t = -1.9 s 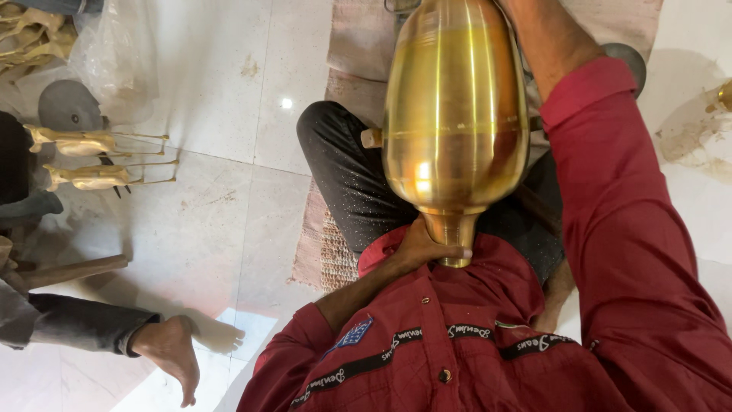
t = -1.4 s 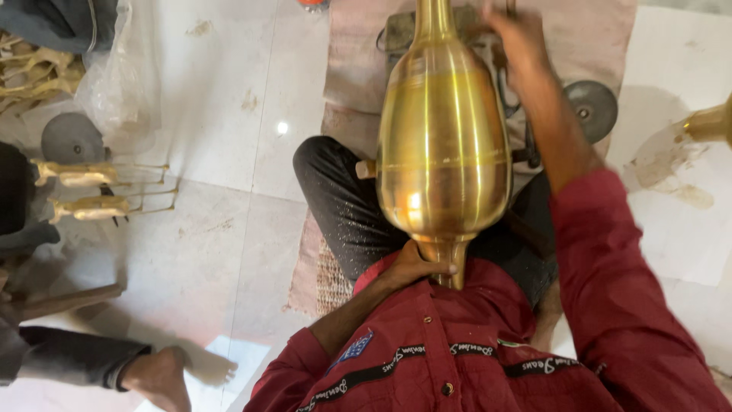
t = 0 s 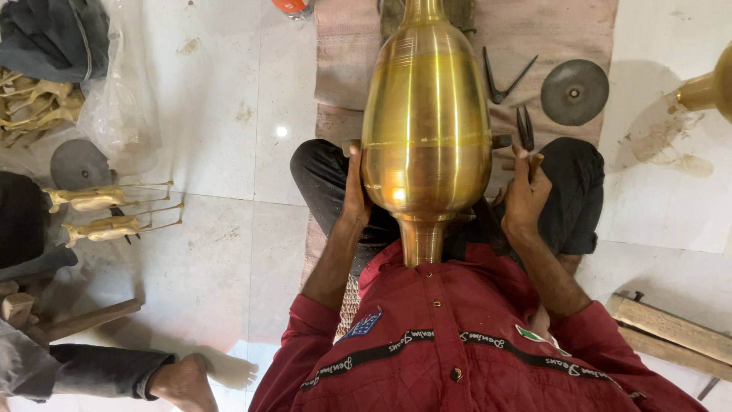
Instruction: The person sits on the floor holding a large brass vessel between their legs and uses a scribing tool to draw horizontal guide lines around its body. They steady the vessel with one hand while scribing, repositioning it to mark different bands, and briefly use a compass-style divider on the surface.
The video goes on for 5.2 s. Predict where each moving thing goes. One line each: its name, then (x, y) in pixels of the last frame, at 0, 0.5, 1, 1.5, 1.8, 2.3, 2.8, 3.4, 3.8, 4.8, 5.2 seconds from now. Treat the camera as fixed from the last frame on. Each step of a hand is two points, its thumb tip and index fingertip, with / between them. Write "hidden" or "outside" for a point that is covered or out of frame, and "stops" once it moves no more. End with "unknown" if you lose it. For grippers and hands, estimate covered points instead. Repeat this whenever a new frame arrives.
wooden-handled scribing tool: (534, 167) (506, 171) (509, 161) (558, 167) (533, 100) (479, 58) (473, 53) (466, 55) (465, 53) (458, 59) (458, 65)
left hand: (351, 133)/(383, 128) (355, 128)/(392, 126) (354, 125)/(397, 119) (359, 167)/(398, 155) (443, 223)/(440, 190) stops
right hand: (514, 132)/(505, 138) (493, 142)/(483, 176) (498, 134)/(480, 151) (559, 136)/(528, 139) (516, 78)/(501, 93) (448, 45)/(446, 35) (439, 42)/(440, 33) (437, 47)/(438, 40) (438, 45)/(439, 39) (433, 49)/(430, 44) (436, 56)/(432, 50)

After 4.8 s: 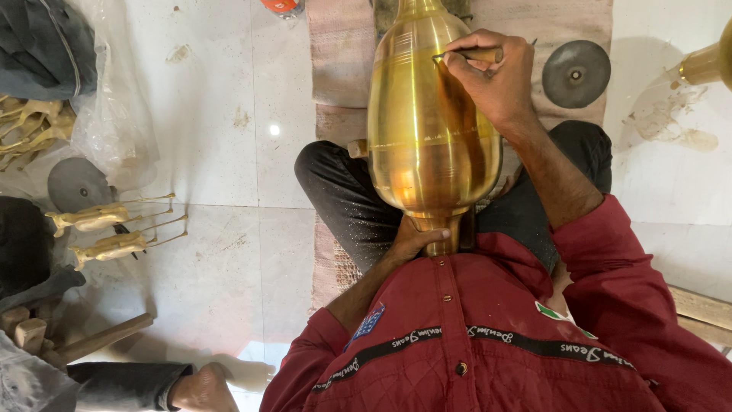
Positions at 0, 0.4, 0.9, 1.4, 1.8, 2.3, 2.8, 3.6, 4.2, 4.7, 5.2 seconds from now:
wooden-handled scribing tool: (470, 55) (470, 61) (471, 76) (472, 91) (473, 108) (471, 132) (476, 157) (480, 190) (533, 129) (508, 141) (458, 169)
left hand: (460, 226)/(453, 191) (461, 227)/(452, 189) (461, 230)/(454, 194) (460, 229)/(452, 192) (458, 229)/(452, 194) (454, 229)/(447, 193) (455, 232)/(449, 197) (458, 232)/(452, 199) (468, 227)/(421, 202) (453, 234)/(449, 192) (466, 236)/(437, 199)
right hand: (444, 45)/(440, 40) (447, 53)/(442, 47) (450, 68)/(446, 63) (454, 86)/(450, 81) (456, 104)/(451, 97) (453, 127)/(450, 118) (457, 152)/(455, 141) (459, 185)/(460, 174) (516, 120)/(516, 114) (493, 132)/(492, 126) (442, 164)/(443, 152)

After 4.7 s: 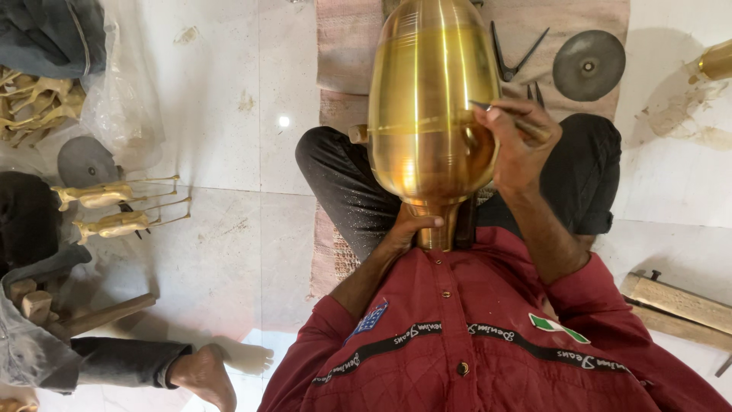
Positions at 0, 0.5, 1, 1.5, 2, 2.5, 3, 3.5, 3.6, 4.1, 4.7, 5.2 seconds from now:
wooden-handled scribing tool: (510, 119) (457, 146) (466, 134) (489, 27) (481, 30) (476, 37) (476, 50) (477, 73) (478, 79) (477, 114) (477, 147) (478, 160)
left hand: (451, 215)/(449, 174) (464, 218)/(437, 181) (461, 225)/(453, 189) (459, 226)/(460, 191) (461, 226)/(462, 195) (459, 226)/(460, 196) (458, 227)/(459, 195) (456, 223)/(457, 191) (457, 223)/(458, 192) (456, 220)/(457, 189) stops
right hand: (495, 110)/(494, 103) (440, 140)/(442, 128) (444, 120)/(444, 112) (457, 18)/(456, 11) (451, 22)/(450, 15) (446, 26)/(445, 20) (449, 38)/(446, 31) (456, 68)/(454, 60) (457, 74)/(453, 66) (457, 111)/(454, 100) (456, 144)/(456, 131) (462, 154)/(461, 143)

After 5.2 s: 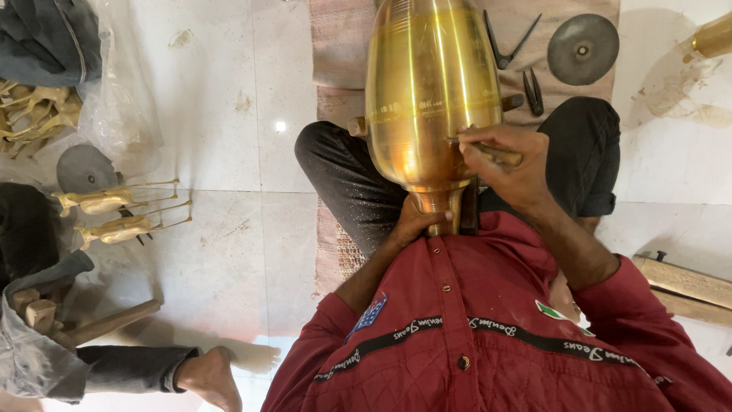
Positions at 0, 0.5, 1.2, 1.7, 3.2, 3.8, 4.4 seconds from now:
wooden-handled scribing tool: (486, 150) (531, 106) (513, 119) (488, 135) (476, 17) (473, 39) (475, 80)
left hand: (463, 208)/(460, 180) (469, 196)/(422, 175) (452, 205)/(467, 172) (472, 201)/(444, 172) (461, 198)/(447, 150) (460, 201)/(448, 155) (459, 203)/(445, 157)
right hand: (469, 144)/(468, 133) (519, 90)/(518, 86) (500, 104)/(498, 101) (472, 124)/(475, 115) (448, 13)/(446, 3) (451, 34)/(447, 25) (455, 79)/(453, 65)

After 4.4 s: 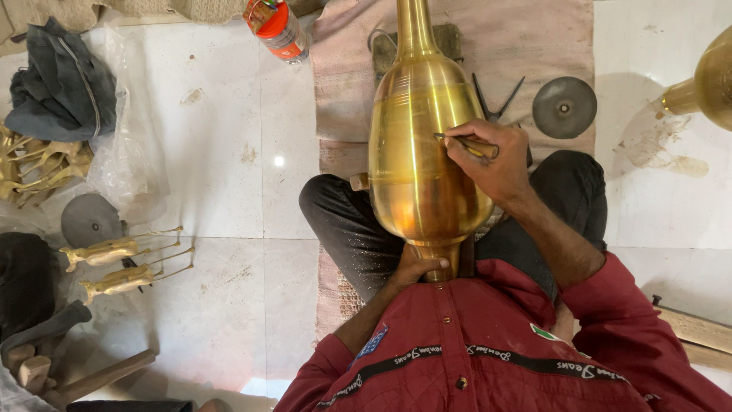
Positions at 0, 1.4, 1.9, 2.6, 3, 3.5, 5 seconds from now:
wooden-handled scribing tool: (468, 144) (475, 219) (503, 191) (493, 188) (474, 200) (497, 133) (470, 105)
left hand: (458, 255)/(442, 208) (456, 260)/(447, 216) (460, 255)/(425, 232) (442, 257)/(452, 220) (462, 253)/(420, 221) (452, 259)/(445, 220) (455, 259)/(450, 219)
right hand: (449, 143)/(446, 131) (457, 214)/(455, 203) (484, 180)/(486, 173) (476, 174)/(477, 168) (460, 189)/(462, 181) (476, 121)/(477, 113) (442, 95)/(441, 89)

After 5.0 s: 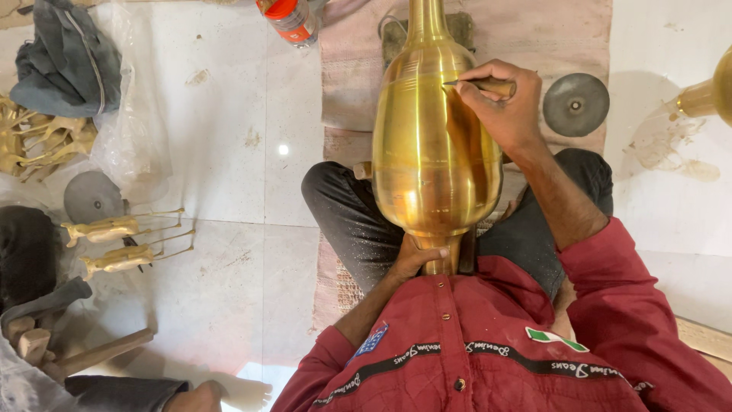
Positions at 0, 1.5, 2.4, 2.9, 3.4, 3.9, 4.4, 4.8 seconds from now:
wooden-handled scribing tool: (480, 85) (473, 104) (477, 142) (479, 171) (480, 197) (480, 214) (481, 209) (490, 192)
right hand: (452, 74)/(452, 67) (452, 100)/(450, 93) (456, 138)/(453, 129) (460, 169)/(458, 158) (460, 194)/(460, 182) (461, 211)/(460, 198) (462, 208)/(461, 195) (466, 190)/(464, 178)

